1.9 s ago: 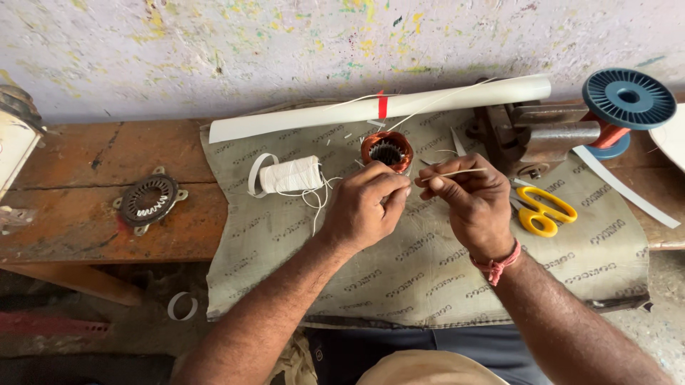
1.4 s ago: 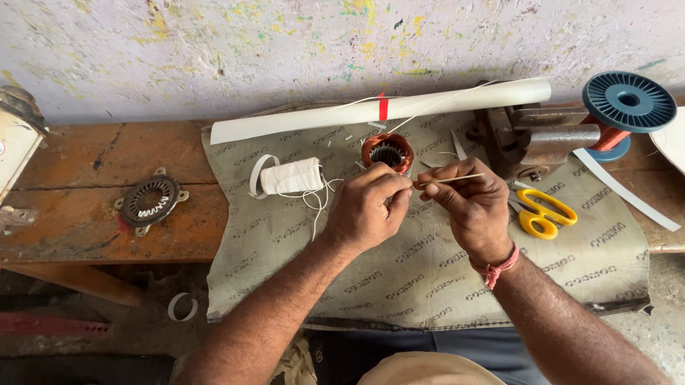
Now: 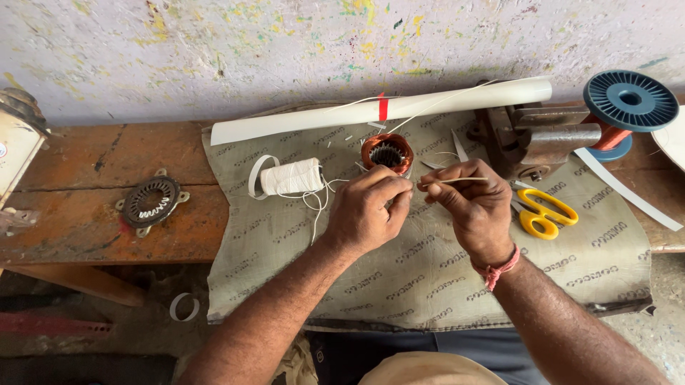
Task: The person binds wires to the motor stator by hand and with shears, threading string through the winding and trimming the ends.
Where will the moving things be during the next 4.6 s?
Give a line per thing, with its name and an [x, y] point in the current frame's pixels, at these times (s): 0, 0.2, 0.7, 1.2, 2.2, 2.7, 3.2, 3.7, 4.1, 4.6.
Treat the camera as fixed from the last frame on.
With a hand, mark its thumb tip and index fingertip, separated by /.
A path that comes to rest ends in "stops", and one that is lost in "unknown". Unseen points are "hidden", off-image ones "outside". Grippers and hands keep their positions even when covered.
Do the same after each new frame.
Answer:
thin white insulating sleeve: [452, 180] [451, 180] [451, 180] [444, 189] [431, 196] [425, 193] [413, 190] [405, 187] [395, 178] [410, 156]
left hand: [409, 192]/[407, 188] [410, 193]/[407, 189] [409, 193]/[407, 187] [409, 194]/[408, 185] [403, 191]/[402, 182] [394, 187]/[394, 180] [385, 179]/[384, 174] [378, 176]/[380, 167] [379, 177]/[380, 170] [393, 161]/[401, 140]
right hand: [434, 186]/[443, 180] [432, 187]/[437, 181] [433, 186]/[440, 180] [425, 194]/[433, 187] [414, 199]/[419, 194] [407, 194]/[413, 188] [398, 191]/[405, 185] [390, 184]/[394, 177] [408, 201]/[426, 183] [407, 155]/[416, 151]

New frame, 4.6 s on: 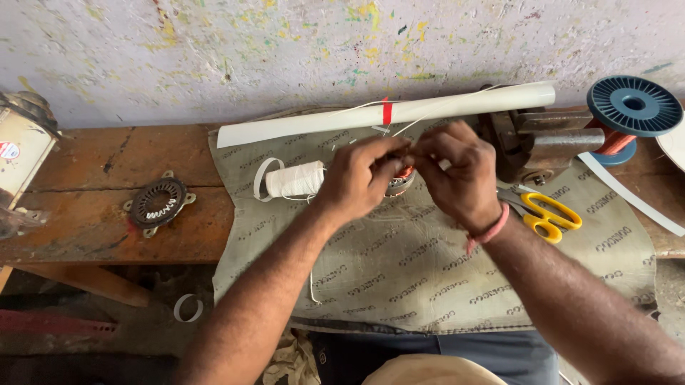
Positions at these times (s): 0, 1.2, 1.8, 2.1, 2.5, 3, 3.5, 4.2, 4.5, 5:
thin white insulating sleeve: [411, 156] [406, 156] [397, 162] [390, 157] hidden hidden hidden hidden hidden hidden
thin copper lead wire: hidden hidden hidden hidden [402, 207] [411, 187] [419, 169] [420, 183] [433, 153] [427, 159]
left hand: [394, 162]/[402, 141] [393, 197]/[383, 170] [403, 178]/[405, 144] [394, 162]/[395, 156] [390, 159]/[388, 154] [402, 158]/[400, 154] [414, 166]/[410, 166] [417, 180]/[418, 167] [412, 169]/[413, 167] [412, 163]/[411, 160]
right hand: [408, 156]/[417, 152] [431, 135]/[440, 132] [418, 154]/[422, 153] [413, 157]/[419, 156] [418, 214]/[422, 212] [434, 167]/[441, 179] [425, 182]/[427, 187] [428, 193]/[425, 189] [455, 153]/[455, 150] [432, 172]/[414, 155]

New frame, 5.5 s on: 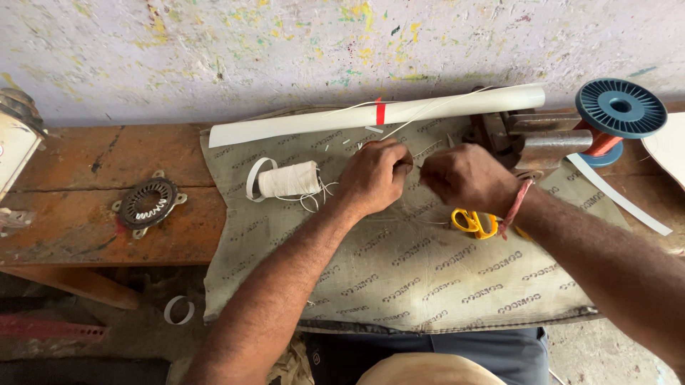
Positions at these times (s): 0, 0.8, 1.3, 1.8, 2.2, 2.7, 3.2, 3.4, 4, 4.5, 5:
thin copper lead wire: [416, 166] [426, 150] [419, 161] [418, 165] [419, 168] [421, 177] [415, 163] [414, 162] [417, 158] [432, 150] [420, 165]
right hand: [427, 179]/[433, 176] [443, 136]/[446, 131] [432, 174]/[428, 163] [426, 179]/[430, 175] [425, 184]/[428, 185] [432, 193]/[433, 188] [422, 173]/[417, 156] [425, 176]/[419, 164] [430, 170]/[429, 152] [452, 153]/[447, 149] [430, 177]/[428, 168]

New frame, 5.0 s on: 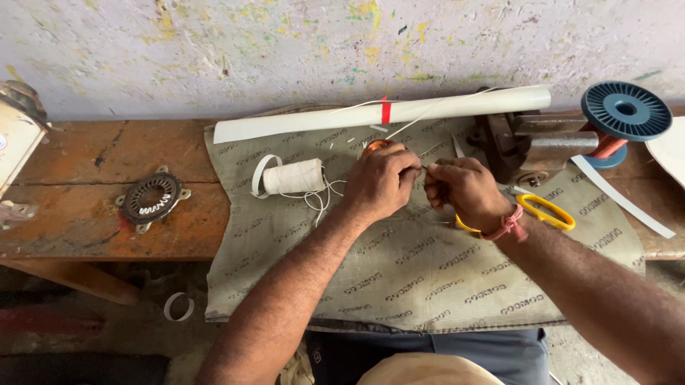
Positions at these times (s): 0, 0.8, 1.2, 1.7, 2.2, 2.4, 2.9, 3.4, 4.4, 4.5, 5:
right hand: [434, 179]/[431, 169] [443, 170]/[448, 151] [440, 168]/[438, 179] [434, 170]/[431, 180] [431, 180]/[435, 171] [438, 175]/[441, 171] [440, 167]/[434, 180] [433, 172]/[434, 181] [436, 179]/[438, 169] [433, 171]/[437, 171] [434, 182]/[439, 164]

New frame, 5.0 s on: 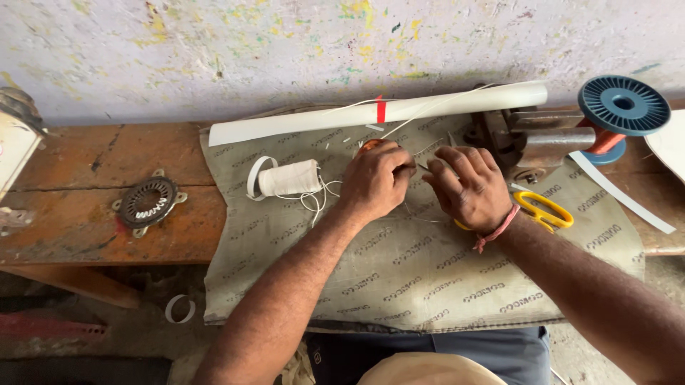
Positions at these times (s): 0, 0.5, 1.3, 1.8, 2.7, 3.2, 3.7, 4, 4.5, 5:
right hand: [430, 178]/[435, 160] [435, 182]/[446, 153] [433, 176]/[438, 162] [449, 160]/[450, 142] [435, 178]/[438, 171] [431, 183]/[442, 158] [439, 173]/[444, 162] [439, 180]/[438, 171] [433, 180]/[442, 160] [451, 164]/[444, 160]

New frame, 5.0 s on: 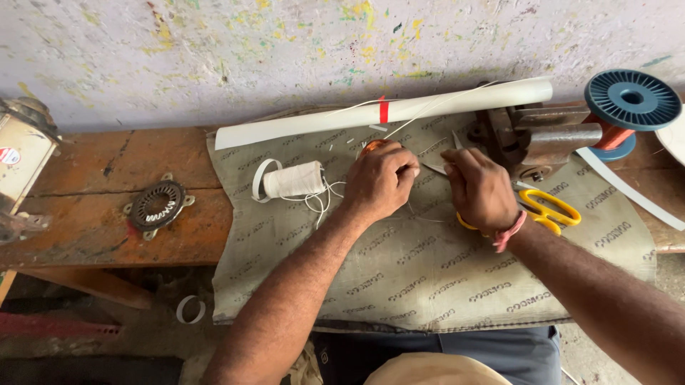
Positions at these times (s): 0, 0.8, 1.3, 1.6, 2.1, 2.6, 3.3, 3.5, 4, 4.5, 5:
yellow-handled scissors: [463, 220] [463, 220] [463, 220] [463, 220] [463, 220] [472, 181] [494, 199] [484, 203] [476, 195] [473, 198] [505, 190]
thin copper lead wire: [430, 151] [428, 152] [424, 158] [419, 160] [422, 158] [429, 151] stops
left hand: [412, 170]/[411, 171] [411, 172]/[411, 172] [412, 174]/[408, 172] [412, 177]/[407, 169] [415, 173]/[410, 170] [417, 170]/[409, 166] [417, 157]/[414, 153] [419, 157]/[417, 150] [414, 158]/[415, 151] [412, 156]/[414, 152] [421, 169]/[418, 152]
right hand: [449, 166]/[442, 162] [439, 187]/[444, 156] [432, 163]/[437, 161] [426, 158]/[435, 151] [422, 154]/[430, 144] [458, 215]/[467, 190] [504, 258]/[492, 210] [489, 268]/[478, 214] [471, 253]/[465, 207] [469, 257]/[464, 211] [485, 225]/[492, 213]

